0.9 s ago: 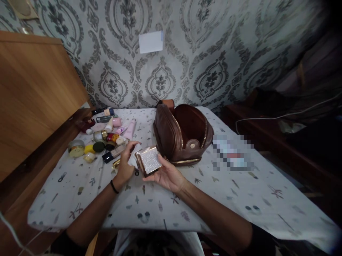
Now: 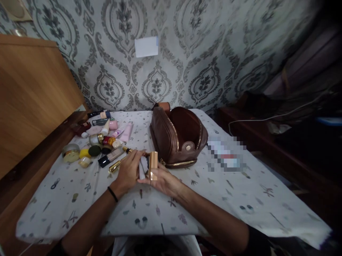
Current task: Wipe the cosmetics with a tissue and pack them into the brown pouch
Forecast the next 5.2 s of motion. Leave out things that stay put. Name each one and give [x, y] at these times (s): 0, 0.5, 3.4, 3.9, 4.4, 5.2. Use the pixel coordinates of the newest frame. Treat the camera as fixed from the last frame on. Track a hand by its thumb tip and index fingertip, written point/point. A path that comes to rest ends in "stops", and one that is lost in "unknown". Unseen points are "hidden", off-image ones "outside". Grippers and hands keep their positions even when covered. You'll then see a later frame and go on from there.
white tissue: [143, 167] [143, 170] [148, 176] [152, 178] [136, 161] [128, 153]
square gold cosmetic jar: [152, 166] [212, 108] hidden hidden [174, 120] [174, 120]
left hand: [140, 164]/[145, 155] [136, 160]/[142, 161] [140, 165]/[147, 165] [148, 169]/[150, 171] [133, 151]/[137, 152] [125, 144]/[123, 152]
right hand: [150, 171]/[145, 158] [205, 112]/[198, 111] [176, 124]/[173, 123] [171, 110]/[166, 111] [132, 167]/[128, 165] [139, 155]/[131, 163]

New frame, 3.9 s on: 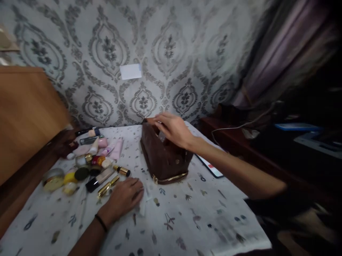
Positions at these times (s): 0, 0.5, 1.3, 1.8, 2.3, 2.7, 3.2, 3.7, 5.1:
white tissue: [144, 199] [125, 182] [116, 174] [60, 161] hidden hidden hidden hidden hidden
black cosmetic tube: [83, 132] [83, 132] [83, 132] [83, 132] [83, 132] [83, 132] [88, 129] [83, 125] [129, 145]
left hand: [140, 189]/[142, 191] [122, 172]/[126, 172] [112, 164]/[111, 174] [64, 155]/[65, 155] [75, 143]/[68, 142] [77, 143]/[72, 140] [84, 134]/[82, 131] [79, 131]/[76, 130] [71, 146]/[72, 145]
right hand: [155, 128]/[152, 128] [120, 190]/[117, 188] [129, 175]/[121, 185] [130, 174]/[124, 181] [132, 173]/[126, 178] [133, 171]/[127, 177] [137, 169]/[129, 176] unknown

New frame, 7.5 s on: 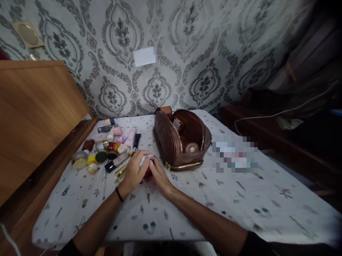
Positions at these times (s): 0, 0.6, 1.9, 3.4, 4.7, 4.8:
white tissue: [144, 161] [144, 156] [150, 167] [144, 166] [141, 161] [140, 159]
red jar with rose-gold lid: [149, 171] [150, 164] [156, 178] [156, 168] [150, 169] [149, 170]
left hand: [148, 157]/[151, 156] [141, 153]/[148, 152] [155, 174]/[155, 156] [147, 170]/[152, 155] [147, 163]/[147, 158] [145, 157]/[144, 154]
right hand: [149, 160]/[146, 163] [154, 155]/[148, 158] [155, 153]/[148, 170] [159, 153]/[149, 173] [139, 177]/[146, 158] [138, 179]/[146, 158]

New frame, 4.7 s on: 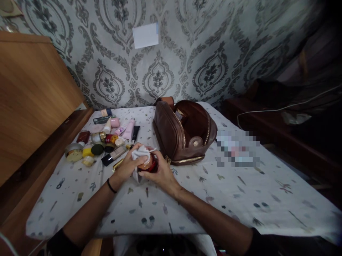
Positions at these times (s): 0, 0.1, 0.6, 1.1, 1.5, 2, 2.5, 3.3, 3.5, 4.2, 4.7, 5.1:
white tissue: [140, 154] [139, 153] [141, 157] [136, 163] [136, 161] [139, 154] [145, 157] [141, 161] [140, 158] [137, 161] [142, 160] [137, 165]
red jar with rose-gold lid: [150, 163] [148, 163] [151, 164] [151, 156] [148, 160] [152, 154] [154, 156] [151, 159] [151, 157] [150, 158] [152, 156] [145, 160]
left hand: [147, 158]/[147, 151] [145, 151]/[144, 148] [149, 164]/[151, 150] [142, 151]/[145, 146] [144, 150]/[145, 147] [144, 152]/[144, 147] [147, 159]/[152, 149] [148, 161]/[145, 152] [148, 163]/[144, 147] [142, 157]/[140, 153] [148, 158]/[151, 149] [140, 148]/[142, 146]
right hand: [138, 172]/[146, 152] [138, 173]/[145, 152] [140, 172]/[147, 154] [142, 165]/[153, 149] [139, 170]/[148, 150] [147, 158]/[151, 150] [156, 146]/[147, 156] [157, 152]/[144, 156] [158, 155]/[146, 155] [158, 159]/[149, 154] [150, 163]/[149, 143] [144, 166]/[146, 143]

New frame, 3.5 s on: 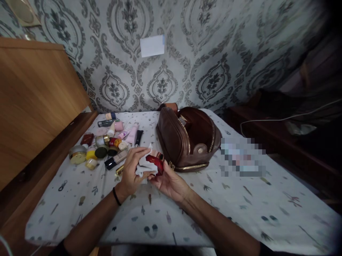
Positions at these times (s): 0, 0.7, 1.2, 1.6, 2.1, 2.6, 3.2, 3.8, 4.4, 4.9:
white tissue: [145, 164] [142, 166] [147, 165] [141, 170] [146, 167] [141, 172] [125, 154] [153, 163] [152, 160] [152, 160]
red jar with rose-gold lid: [156, 163] [155, 164] [157, 161] [150, 165] [156, 161] [149, 159] [148, 165] [160, 166] stops
left hand: [153, 168]/[149, 153] [147, 162]/[145, 158] [154, 163]/[156, 154] [144, 153]/[146, 151] [153, 167]/[153, 145] [144, 151]/[149, 153] [120, 140]/[119, 135] [151, 157]/[153, 149] [153, 161]/[153, 146] [153, 159]/[155, 150]
right hand: [163, 161]/[150, 161] [163, 165]/[154, 159] [155, 169]/[154, 148] [149, 171]/[150, 148] [157, 160]/[153, 153] [152, 162]/[151, 153] [151, 162]/[153, 164] [153, 162]/[158, 162] [157, 158]/[158, 161] [159, 154]/[149, 168]

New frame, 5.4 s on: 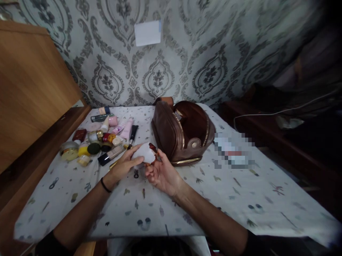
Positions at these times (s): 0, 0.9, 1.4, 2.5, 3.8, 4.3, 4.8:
white tissue: [144, 153] [136, 156] [135, 158] [134, 156] hidden hidden hidden
red jar with rose-gold lid: [152, 151] [184, 102] hidden hidden hidden hidden hidden
left hand: [144, 157]/[147, 146] [138, 150]/[134, 146] [134, 151]/[133, 148] [133, 142]/[135, 145] unknown
right hand: [156, 148]/[144, 162] [182, 108]/[187, 96] [172, 121]/[167, 118] [167, 135]/[172, 147] [122, 175]/[134, 178] [120, 173]/[132, 178] [120, 172]/[131, 179]

